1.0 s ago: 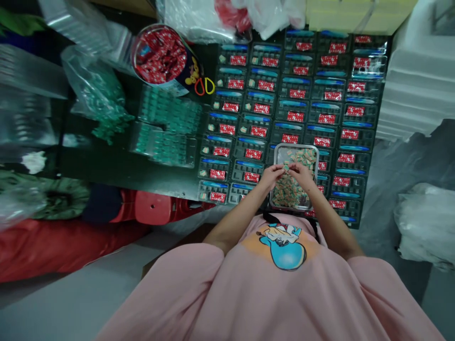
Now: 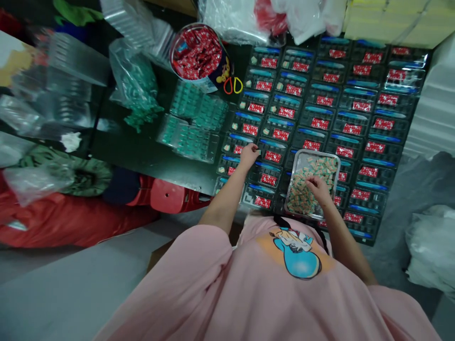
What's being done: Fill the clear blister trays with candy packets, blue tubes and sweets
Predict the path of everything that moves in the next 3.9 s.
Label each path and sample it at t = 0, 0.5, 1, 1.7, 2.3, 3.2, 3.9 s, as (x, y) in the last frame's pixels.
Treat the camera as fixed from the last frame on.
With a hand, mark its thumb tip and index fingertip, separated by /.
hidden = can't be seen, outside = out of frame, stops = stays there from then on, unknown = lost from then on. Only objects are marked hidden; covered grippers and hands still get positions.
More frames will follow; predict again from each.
small round pale green sweet: hidden hidden hidden hidden hidden (315, 161) (300, 164)
left hand: (259, 153)/(259, 150) (258, 153)/(260, 152) (259, 153)/(261, 154) (306, 159)/(309, 159) (309, 159)/(310, 159) (314, 161)/(313, 160) (301, 166)/(299, 163)
right hand: (306, 182)/(305, 181) (308, 183)/(307, 183) (316, 181)/(314, 181) (315, 168)/(313, 167) (319, 158)/(317, 158) stops

